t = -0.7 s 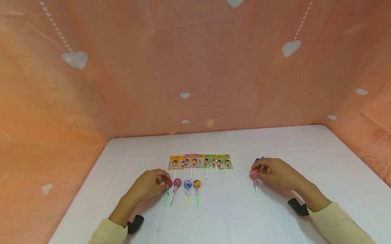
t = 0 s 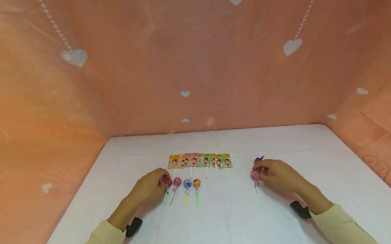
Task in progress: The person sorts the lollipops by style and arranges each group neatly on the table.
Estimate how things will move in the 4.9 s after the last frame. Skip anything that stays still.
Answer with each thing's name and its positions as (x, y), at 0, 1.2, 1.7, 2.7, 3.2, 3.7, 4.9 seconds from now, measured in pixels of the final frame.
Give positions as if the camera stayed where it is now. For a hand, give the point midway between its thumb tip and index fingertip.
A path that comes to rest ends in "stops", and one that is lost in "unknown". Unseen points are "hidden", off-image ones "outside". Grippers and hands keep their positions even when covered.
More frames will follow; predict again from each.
pink round lollipop with white stick: (254, 174) (243, 176) (240, 178) (224, 182) (217, 183) (209, 183) (205, 183)
right hand: (252, 175) (240, 176) (238, 178) (221, 181) (214, 182) (206, 183) (203, 182)

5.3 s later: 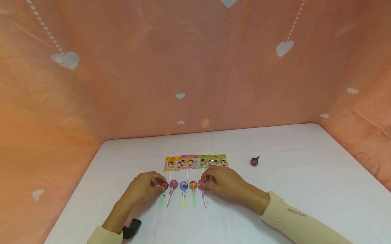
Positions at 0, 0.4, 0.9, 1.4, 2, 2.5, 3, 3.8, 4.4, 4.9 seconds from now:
purple round lollipop with white stick: (254, 161) (254, 161) (254, 161) (254, 160) (253, 160) (250, 163) (249, 163) (248, 161) (242, 159) (235, 161)
right hand: (200, 183) (206, 181) (237, 160) (245, 161) (247, 162) (249, 163) (247, 164) (246, 162) (239, 161) (232, 162)

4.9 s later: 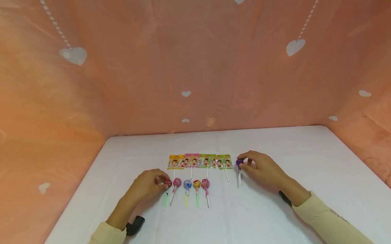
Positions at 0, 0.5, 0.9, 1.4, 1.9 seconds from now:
purple round lollipop with white stick: (239, 162) (232, 165) (226, 168) (221, 172) (218, 179)
right hand: (236, 163) (228, 165) (223, 168) (218, 171) (214, 179)

